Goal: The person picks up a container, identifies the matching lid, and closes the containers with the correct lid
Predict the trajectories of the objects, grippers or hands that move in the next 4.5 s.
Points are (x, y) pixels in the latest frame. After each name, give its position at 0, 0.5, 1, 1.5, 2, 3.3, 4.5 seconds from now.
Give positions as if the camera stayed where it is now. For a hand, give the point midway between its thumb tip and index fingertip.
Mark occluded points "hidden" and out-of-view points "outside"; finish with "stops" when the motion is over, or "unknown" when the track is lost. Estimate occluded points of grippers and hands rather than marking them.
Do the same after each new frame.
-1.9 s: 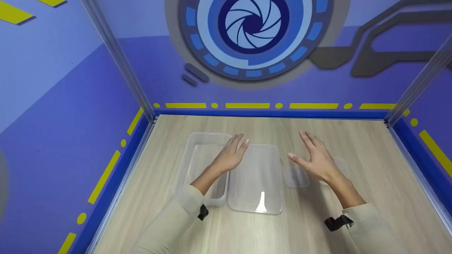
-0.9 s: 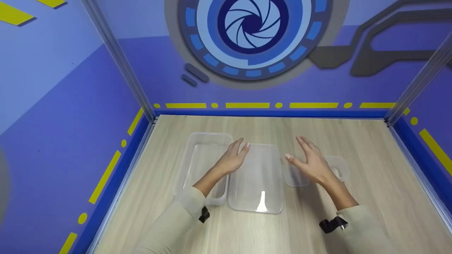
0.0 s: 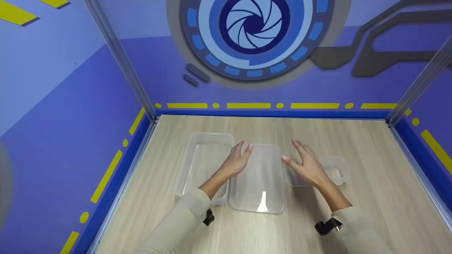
left hand: (249, 145) (249, 149) (247, 149) (247, 155) (246, 157) (245, 160) (247, 161)
right hand: (291, 151) (290, 151) (289, 153) (285, 158) (283, 160) (278, 166) unknown

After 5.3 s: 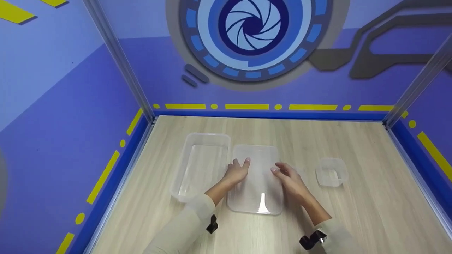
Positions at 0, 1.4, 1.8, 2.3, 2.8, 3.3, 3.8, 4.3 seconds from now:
large translucent rectangular lid: (256, 179) (264, 174) (266, 169) (267, 166) (267, 162) (265, 160) (266, 158) (265, 155)
left hand: (243, 162) (246, 158) (248, 156) (247, 154) (246, 149) (244, 147) stops
right hand: (276, 169) (289, 167) (295, 164) (297, 162) (297, 161) (295, 157) stops

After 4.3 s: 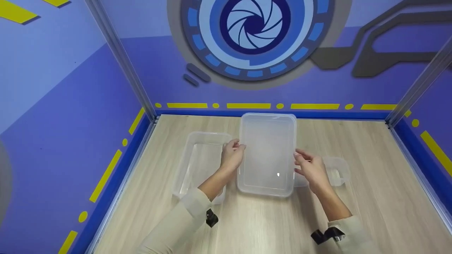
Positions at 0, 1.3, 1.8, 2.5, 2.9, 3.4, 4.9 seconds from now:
large translucent rectangular lid: (267, 155) (264, 152) (264, 149) (262, 147) stops
left hand: (244, 145) (240, 145) (239, 143) (236, 141) (233, 139) (232, 140) (232, 144)

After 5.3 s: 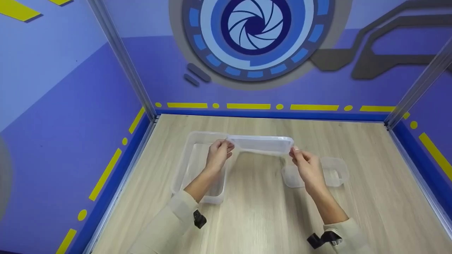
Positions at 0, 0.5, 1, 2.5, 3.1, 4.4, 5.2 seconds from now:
large translucent rectangular lid: (261, 145) (263, 146) (264, 146) (259, 157) (257, 154) (239, 147) (227, 144)
left hand: (232, 145) (234, 147) (236, 148) (236, 150) (234, 149) (216, 140) (204, 135)
right hand: (295, 151) (298, 151) (298, 152) (290, 163) (288, 159) (269, 153) (257, 151)

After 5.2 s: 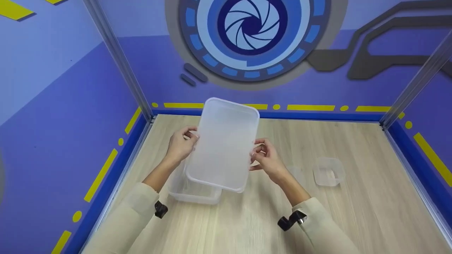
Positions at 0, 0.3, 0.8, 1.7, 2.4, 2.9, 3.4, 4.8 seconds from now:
large translucent rectangular lid: (224, 144) (220, 144) (212, 147) (202, 150) (198, 153) (197, 159) (198, 161) (200, 163)
left hand: (201, 135) (198, 136) (189, 137) (177, 143) (174, 149) (175, 154) (176, 155) (178, 158)
right hand: (254, 151) (250, 152) (242, 154) (231, 154) (226, 156) (225, 160) stops

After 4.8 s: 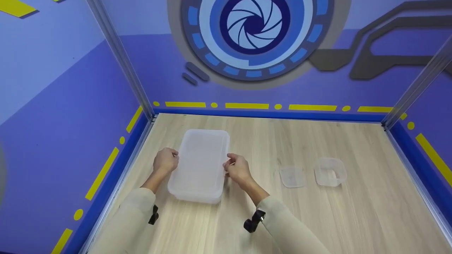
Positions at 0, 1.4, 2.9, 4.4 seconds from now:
left hand: (180, 157) (181, 159) (213, 147) (255, 140)
right hand: (229, 162) (229, 164) (242, 161) (281, 151)

